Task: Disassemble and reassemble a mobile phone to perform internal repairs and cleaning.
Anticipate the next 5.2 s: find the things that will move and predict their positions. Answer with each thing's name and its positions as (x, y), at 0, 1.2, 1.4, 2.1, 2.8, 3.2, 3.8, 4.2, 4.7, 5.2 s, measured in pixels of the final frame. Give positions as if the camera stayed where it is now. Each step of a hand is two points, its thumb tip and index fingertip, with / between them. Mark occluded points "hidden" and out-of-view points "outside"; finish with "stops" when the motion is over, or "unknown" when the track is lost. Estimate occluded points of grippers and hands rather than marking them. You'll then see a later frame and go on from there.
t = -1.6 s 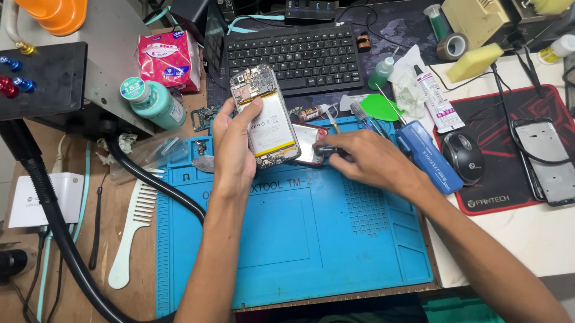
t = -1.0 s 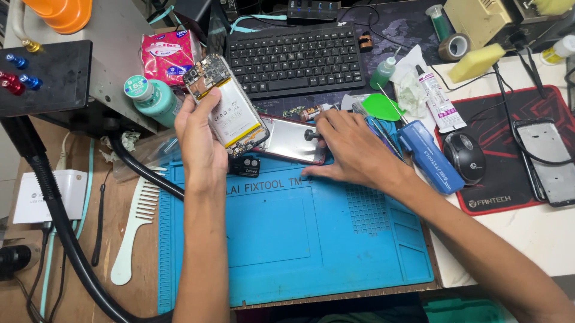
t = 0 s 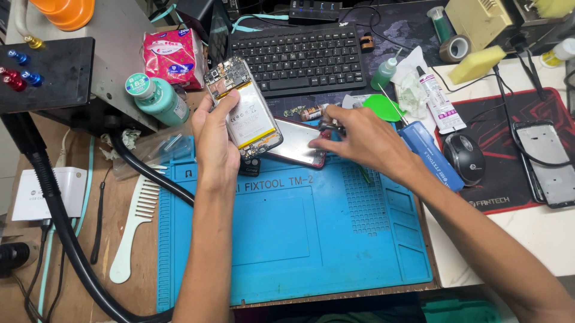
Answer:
opened phone body with battery and black screen: (243, 109) (243, 108) (242, 109) (239, 106) (239, 106) (238, 101) (235, 100) (250, 104) (282, 123) (282, 124)
red phone frame with metal plate: (298, 144) (292, 142) (292, 141) (296, 139) (299, 134) (305, 127) (303, 212) (296, 214) stops
black and silver precision screwdriver: (331, 127) (305, 132) (303, 131) (308, 118) (313, 114) (328, 111) (325, 185) (349, 150) (332, 148) (326, 149)
left hand: (238, 91)/(230, 83) (236, 90)/(227, 84) (236, 92)/(226, 85) (234, 90)/(225, 82) (232, 89)/(223, 81) (226, 90)/(222, 83) (221, 89)/(216, 86) (240, 91)/(235, 86) (279, 109)/(273, 103) (282, 112)/(275, 105)
right hand: (317, 148)/(327, 138) (299, 171)/(312, 126) (299, 169)/(312, 127) (307, 143)/(312, 125) (309, 128)/(314, 122) (318, 128)/(327, 125) (322, 209)/(328, 198) (346, 162)/(338, 145) (336, 154)/(331, 148) (334, 156)/(329, 153)

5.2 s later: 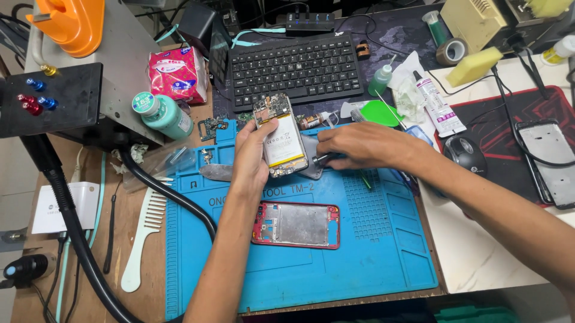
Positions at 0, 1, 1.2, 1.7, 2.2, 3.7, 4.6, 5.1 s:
opened phone body with battery and black screen: (281, 135) (278, 131) (271, 126) (247, 118) (230, 111) (319, 136) (305, 140) (311, 141)
red phone frame with metal plate: (295, 225) (295, 225) (295, 225) (292, 223) (296, 219) (327, 134) (310, 133) (316, 135)
black and silver precision screwdriver: (323, 159) (371, 131) (368, 140) (377, 162) stops
left hand: (280, 124)/(273, 117) (276, 118)/(269, 111) (268, 111)/(261, 105) (236, 104)/(231, 102) (210, 98)/(209, 95) (324, 142)/(301, 100) (303, 138)/(272, 107) (296, 136)/(280, 105)
right hand: (333, 164)/(328, 162) (371, 141)/(364, 125) (371, 152)/(367, 129) (304, 254)/(296, 203) (304, 217)/(287, 209) (325, 169)/(330, 121) (319, 170)/(316, 145) (328, 169)/(319, 147)

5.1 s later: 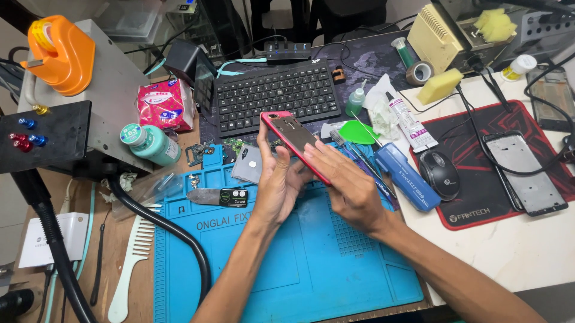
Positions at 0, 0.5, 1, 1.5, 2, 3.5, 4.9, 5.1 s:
opened phone body with battery and black screen: (295, 151) (312, 154) (316, 160) (318, 159) (319, 148) (301, 131) (332, 189) (333, 192)
red phone frame with metal plate: (297, 144) (312, 136) (316, 145) (315, 151) (319, 140) (311, 110) hidden hidden
left hand: (280, 147)/(265, 120) (276, 140)/(280, 119) (288, 149)/(294, 140) (301, 152)/(308, 144) (281, 145)/(288, 137) (265, 130)/(267, 122) (327, 171)/(321, 159) (327, 165)/(317, 155)
right hand: (312, 176)/(301, 155) (342, 140)/(331, 125) (332, 159)/(330, 137) (330, 156)/(325, 151) (341, 148)/(345, 123) (332, 151)/(333, 133) (331, 152)/(331, 149) (328, 157)/(328, 152)

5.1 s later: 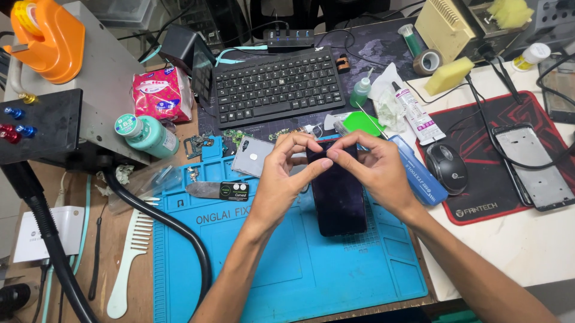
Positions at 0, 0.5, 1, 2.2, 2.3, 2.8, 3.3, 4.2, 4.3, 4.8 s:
opened phone body with battery and black screen: (337, 188) (331, 187) (328, 190) (327, 180) (326, 180) (328, 172) (321, 149) (316, 146) (317, 145) (320, 157)
red phone frame with metal plate: hidden hidden hidden (324, 136) (322, 136) (328, 125) (317, 138) (315, 139) (315, 142) (319, 154)
left hand: (331, 160)/(320, 149) (334, 163)/(322, 158) (330, 163)/(321, 163) (325, 163)/(319, 163) (322, 163)/(318, 165) (299, 142)/(315, 160) (301, 152)/(305, 141) (291, 147)/(299, 138) (298, 150)/(306, 142) (310, 157)/(319, 147)
right hand: (331, 152)/(332, 147) (329, 156)/(327, 147) (323, 155)/(321, 137) (324, 159)/(322, 138) (325, 159)/(323, 138) (331, 147)/(331, 127) (338, 147)/(342, 116) (342, 137)/(336, 133) (338, 142)/(337, 135) (337, 150)/(330, 150)

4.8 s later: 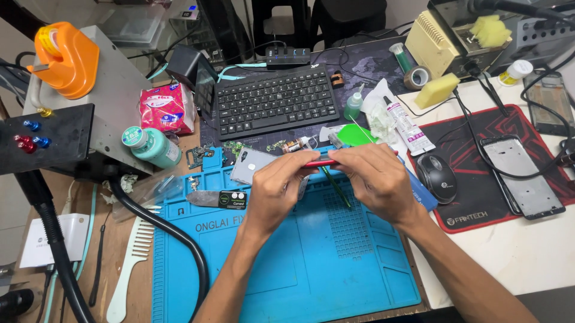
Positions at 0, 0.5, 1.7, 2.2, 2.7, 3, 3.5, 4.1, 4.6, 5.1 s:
opened phone body with battery and black screen: (322, 166) (325, 153) (210, 165) (200, 172) (224, 171) (244, 175) (260, 179) (272, 173) (337, 152) (364, 130)
red phone frame with metal plate: (321, 163) (325, 150) (210, 165) (200, 172) (224, 171) (244, 175) (260, 179) (272, 173) (337, 152) (364, 130)
black and silver precision screwdriver: (345, 166) (345, 166) (345, 166) (345, 166) (346, 169) (346, 171) (346, 173) (359, 159) (367, 155) (395, 143)
grey phone back cover: (254, 167) (254, 167) (254, 167) (259, 192) (257, 194) (265, 190) stops
left hand: (312, 166)/(320, 156) (298, 161)/(309, 151) (192, 146)/(189, 138) (179, 152)/(175, 143) (209, 152)/(203, 142) (235, 154)/(229, 145) (258, 162)/(250, 150) (269, 159)/(262, 143) (295, 145)/(299, 147) (296, 176)/(281, 173)
right hand: (337, 160)/(331, 159) (337, 151)/(330, 153) (303, 213)/(301, 165) (291, 206)/(282, 160) (291, 201)/(280, 158) (324, 162)/(317, 149) (360, 177)/(356, 169) (362, 148)/(354, 147) (345, 148)/(348, 155) (373, 124)/(369, 134)

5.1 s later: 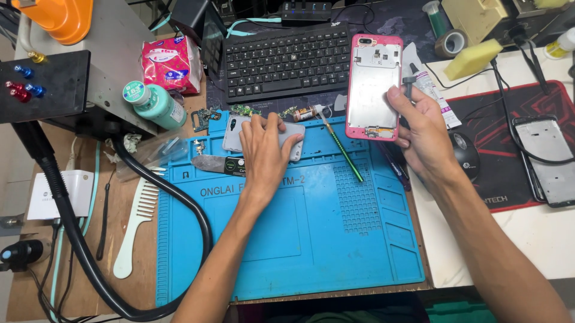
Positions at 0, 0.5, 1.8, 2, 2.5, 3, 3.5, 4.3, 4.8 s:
opened phone body with battery and black screen: (375, 88) (372, 87) (371, 91) (369, 92) (368, 92) (364, 95) (352, 104) (326, 128) (333, 137)
red phone frame with metal plate: (375, 88) (372, 87) (371, 91) (369, 92) (368, 92) (364, 95) (352, 104) (326, 128) (333, 137)
black and silver precision screwdriver: (409, 92) (405, 88) (403, 89) (401, 90) (399, 90) (395, 92) (383, 99) (365, 126) (391, 122)
left hand: (298, 138)/(283, 133) (298, 135)/(271, 120) (252, 123)/(250, 122) (268, 137)/(266, 133) (261, 130)/(261, 136) (242, 123)/(246, 128) (303, 133)/(302, 129) (322, 122)/(323, 122) (326, 130)/(334, 131)
right hand: (385, 81)/(380, 93) (388, 83)/(380, 93) (386, 92)/(376, 85) (385, 93)/(373, 87) (383, 94)/(373, 91) (380, 95)/(369, 89) (366, 97)/(364, 108) (366, 123)/(351, 126) (376, 129)/(396, 117)

